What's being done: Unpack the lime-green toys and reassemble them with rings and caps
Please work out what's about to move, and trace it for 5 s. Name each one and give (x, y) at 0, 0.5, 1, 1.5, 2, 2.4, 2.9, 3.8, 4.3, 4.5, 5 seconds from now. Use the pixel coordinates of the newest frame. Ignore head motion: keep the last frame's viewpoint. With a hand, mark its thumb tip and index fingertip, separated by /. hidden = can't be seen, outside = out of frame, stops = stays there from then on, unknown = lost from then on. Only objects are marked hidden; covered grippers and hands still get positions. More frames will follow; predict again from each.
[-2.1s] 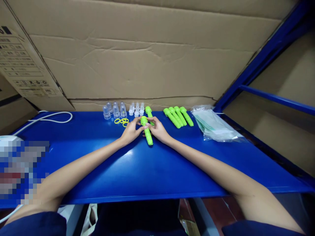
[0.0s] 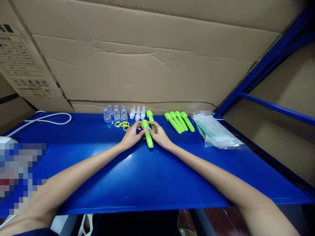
lime-green toy handle: (148, 134) (148, 135) (148, 134) (148, 136) (149, 136) (149, 135) (151, 133) (154, 136) stops
right hand: (145, 128)/(146, 123) (146, 128)/(145, 123) (145, 128)/(145, 121) (146, 128)/(146, 123) (146, 128)/(148, 123) (145, 127)/(148, 124) (146, 124)/(146, 123) (144, 132)/(150, 124) stops

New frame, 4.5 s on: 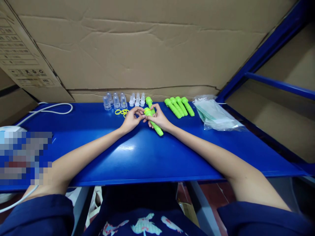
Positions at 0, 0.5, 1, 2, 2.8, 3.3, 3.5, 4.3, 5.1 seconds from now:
lime-green toy handle: (154, 123) (154, 122) (154, 122) (153, 123) (153, 122) (152, 122) (151, 122) (148, 123) (147, 122)

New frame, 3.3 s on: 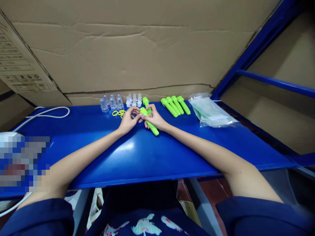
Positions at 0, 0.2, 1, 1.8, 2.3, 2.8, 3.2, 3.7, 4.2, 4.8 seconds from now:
right hand: (140, 116)/(147, 111) (140, 116)/(146, 111) (139, 121)/(143, 110) (138, 121)/(143, 109) (139, 121)/(143, 110) (140, 121)/(142, 110) (139, 116)/(141, 104) (141, 117)/(141, 107) (141, 121)/(141, 110) (141, 121)/(141, 110)

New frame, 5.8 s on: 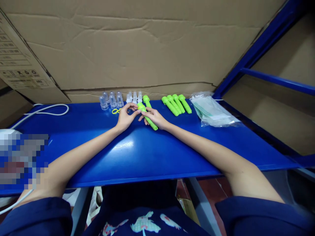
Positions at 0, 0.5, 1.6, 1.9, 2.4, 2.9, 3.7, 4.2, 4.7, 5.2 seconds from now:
right hand: (140, 112)/(141, 112) (140, 112)/(140, 114) (141, 110)/(140, 114) (142, 109)/(141, 112) (143, 109)/(143, 112) (142, 109)/(142, 112) (142, 109)/(142, 111) (141, 112)/(142, 113) (142, 113)/(143, 113) (144, 106)/(148, 99)

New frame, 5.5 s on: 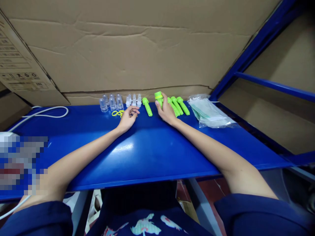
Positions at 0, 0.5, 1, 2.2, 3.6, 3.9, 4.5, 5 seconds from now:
lime-green toy handle: (160, 104) (151, 106) stops
lime-green toy handle: (169, 108) (169, 108) (169, 108) (169, 108) (153, 105) (141, 115) (142, 116) (146, 123)
yellow ring: hidden hidden hidden hidden (128, 103) (131, 107) (133, 109) (133, 114)
left hand: (135, 115)/(139, 109) (136, 115)/(139, 110) (137, 115)/(141, 112) (126, 109)/(126, 108) (128, 104)/(132, 96) (135, 109)/(137, 103) (137, 115)/(139, 106) (135, 119)/(138, 110)
right hand: (155, 102)/(158, 94) (155, 109)/(156, 101) (153, 108)/(151, 106) (153, 109)/(153, 105) (153, 108)/(151, 99) (143, 118)/(138, 111) stops

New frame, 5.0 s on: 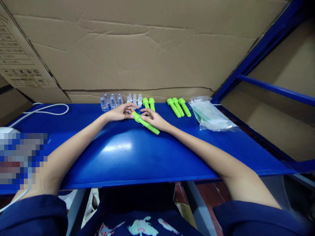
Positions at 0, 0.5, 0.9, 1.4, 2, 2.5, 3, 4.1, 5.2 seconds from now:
lime-green toy handle: (146, 123) (150, 125) (149, 124) (150, 124) (151, 124) (152, 125) (152, 126) (143, 121) (136, 122)
yellow ring: (133, 113) (137, 115) (138, 112) (142, 112) (142, 111) (143, 113) (144, 114) (146, 108) (144, 110)
left hand: (136, 118)/(138, 110) (139, 119)/(140, 111) (141, 116)/(139, 110) (141, 115)/(139, 110) (142, 115)/(142, 110) (142, 116)/(143, 111) (143, 115)/(142, 111) (150, 119)/(145, 108) (145, 119)/(143, 108)
right hand: (141, 117)/(139, 111) (140, 122)/(137, 113) (139, 120)/(139, 111) (139, 118)/(141, 111) (141, 118)/(141, 109) (141, 118)/(142, 111) (138, 118)/(143, 113) (143, 112)/(144, 106) (142, 116)/(145, 110)

